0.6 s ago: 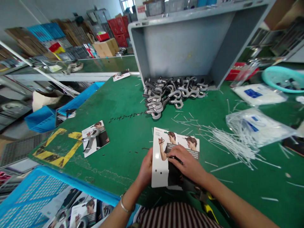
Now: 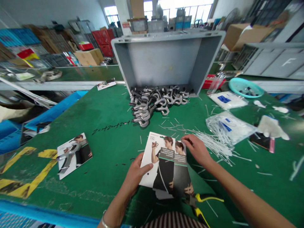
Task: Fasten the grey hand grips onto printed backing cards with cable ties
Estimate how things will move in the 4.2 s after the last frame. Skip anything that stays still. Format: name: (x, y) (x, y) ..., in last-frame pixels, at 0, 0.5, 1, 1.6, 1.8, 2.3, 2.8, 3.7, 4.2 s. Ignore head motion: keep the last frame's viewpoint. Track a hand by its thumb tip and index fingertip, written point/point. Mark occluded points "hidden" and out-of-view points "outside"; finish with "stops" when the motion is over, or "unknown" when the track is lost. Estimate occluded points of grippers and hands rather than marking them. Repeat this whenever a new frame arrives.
printed backing card: (158, 161) (158, 156) (166, 171) (166, 171) (165, 167) (169, 167) (168, 170) (169, 176) (170, 177)
white cable tie: hidden (186, 114) (182, 144) (164, 147) (168, 145) (170, 144) (166, 151) (164, 154) (163, 153)
left hand: (154, 164)/(152, 153) (147, 161)/(147, 153) (159, 152)/(160, 150) (161, 149)/(163, 148) (154, 148)/(160, 151) (159, 174)/(164, 173) (159, 164)/(165, 163) (160, 167)/(166, 169) (161, 167)/(167, 167)
right hand: (183, 142)/(182, 143) (187, 116)/(187, 116) (190, 141)/(193, 139) (167, 149)/(166, 149) (168, 147)/(169, 147) (170, 146)/(171, 147) (167, 153)/(165, 153) (167, 157)/(165, 158) (168, 155)/(166, 156)

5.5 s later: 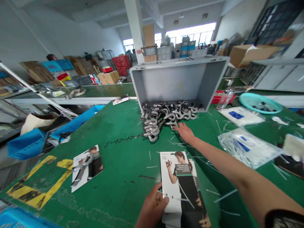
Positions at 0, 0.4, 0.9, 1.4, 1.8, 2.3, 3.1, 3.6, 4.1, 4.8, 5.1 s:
printed backing card: (178, 181) (176, 187) stops
grey hand grip: (173, 124) (184, 128) (178, 182) (183, 192) (185, 193) (182, 193) (181, 191) (179, 190) stops
left hand: (169, 199)/(166, 186) (151, 181)/(150, 169) (169, 178)/(171, 167) (177, 178)/(177, 177) (180, 172)/(178, 172) (178, 174)/(177, 176) (178, 179)/(178, 175) (176, 178)/(178, 177) (175, 178)/(178, 178) (175, 179)/(177, 179) (174, 180)/(177, 180)
right hand: (180, 131)/(175, 129) (186, 128)/(184, 128) (184, 170)/(176, 161) (192, 178)/(190, 176) (192, 177)/(190, 175) (184, 197)/(183, 197) (181, 183)/(181, 185) (180, 187)/(179, 189) stops

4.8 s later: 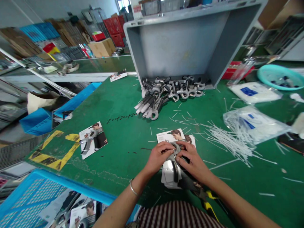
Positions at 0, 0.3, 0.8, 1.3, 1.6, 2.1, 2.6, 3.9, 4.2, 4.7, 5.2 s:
grey hand grip: (177, 160) (177, 159) (177, 160) (177, 160) (177, 160) (177, 160) (177, 160) (173, 157) (171, 154) stops
left hand: (174, 151)/(177, 150) (174, 152)/(176, 151) (173, 151)/(176, 151) (174, 151)/(176, 151) (173, 151)/(176, 151) (173, 151)/(176, 151) (174, 152)/(177, 152) (176, 171)/(172, 162) (167, 171)/(164, 165) (165, 168)/(167, 168) (165, 167)/(166, 167)
right hand: (178, 157)/(177, 160) (178, 157)/(177, 160) (178, 158)/(178, 161) (178, 158)/(177, 161) (178, 158)/(177, 161) (177, 157)/(177, 159) (177, 155)/(178, 159) (177, 154)/(176, 153) (175, 170)/(175, 170) (173, 170)/(171, 172) (173, 163)/(172, 164)

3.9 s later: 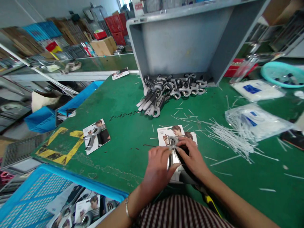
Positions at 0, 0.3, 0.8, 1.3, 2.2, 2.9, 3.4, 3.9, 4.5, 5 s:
grey hand grip: (175, 152) (172, 151) (170, 151) (169, 150) (172, 149) (172, 151) (172, 151) (173, 153) (182, 153) (171, 147)
yellow-handled cutting pliers: (209, 199) (209, 199) (209, 199) (209, 199) (209, 199) (209, 199) (209, 199) (209, 199) (209, 199) (231, 178)
left hand: (178, 165)/(173, 156) (169, 165)/(165, 160) (167, 162)/(169, 163) (167, 161)/(168, 161) (172, 163)/(173, 164) (170, 163)/(170, 163) (170, 164)/(168, 161) (174, 163)/(170, 160) (173, 160)/(172, 155) (164, 153)/(163, 149)
right hand: (179, 149)/(177, 148) (176, 164)/(176, 165) (175, 164)/(173, 166) (175, 158)/(173, 158) (175, 161)/(177, 164) (173, 162)/(176, 165) (173, 162)/(174, 165) (183, 166)/(182, 167) (193, 168)/(191, 167) (227, 183)/(220, 176)

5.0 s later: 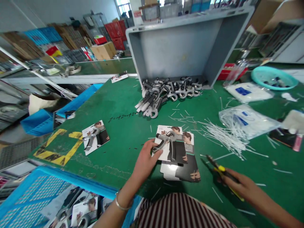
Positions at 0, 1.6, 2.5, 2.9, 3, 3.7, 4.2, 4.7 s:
printed backing card: (169, 145) (148, 121) (93, 135) (73, 141) stops
printed backing card: (182, 160) (182, 160) (182, 160) (182, 160) (182, 160) (182, 160) (181, 154) (167, 148)
grey hand grip: (166, 143) (150, 121) (97, 134) (72, 140) stops
yellow-handled cutting pliers: (223, 173) (173, 149) (184, 156) (180, 153) (180, 153) (187, 112) (177, 110) (177, 110)
white cable tie: hidden hidden hidden hidden hidden (226, 148) (199, 152) (189, 137)
left hand: (161, 151)/(160, 147) (147, 132)/(145, 127) unknown
right hand: (221, 179)/(214, 173) (172, 154)/(170, 142) (181, 163)/(181, 159) (199, 146)/(197, 142) (211, 143)/(209, 142) (226, 141)/(218, 139) (194, 153)/(191, 155) (190, 136)/(188, 138)

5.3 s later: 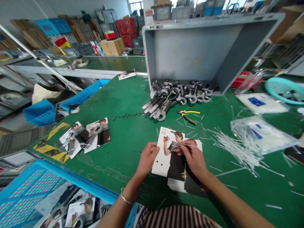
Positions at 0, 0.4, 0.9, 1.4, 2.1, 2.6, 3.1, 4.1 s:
printed backing card: (169, 154) (167, 151) (168, 154) (169, 157) (168, 155) (166, 156) (162, 153) (169, 148)
white cable tie: (185, 145) (178, 148) (179, 147) (177, 148) (179, 147) (178, 152) (177, 150) hidden
left hand: (160, 147)/(158, 147) (166, 150)/(165, 148) (165, 154)/(164, 155) (165, 167)/(170, 160) (165, 153)/(164, 151) (166, 155)/(164, 156) (161, 149)/(161, 146) (163, 154)/(161, 146)
right hand: (183, 145)/(180, 145) (177, 149)/(174, 148) (178, 147)/(175, 148) (179, 147)/(176, 147) (180, 148)/(178, 148) (180, 152)/(173, 153) (177, 150)/(178, 151) (229, 166)/(226, 165)

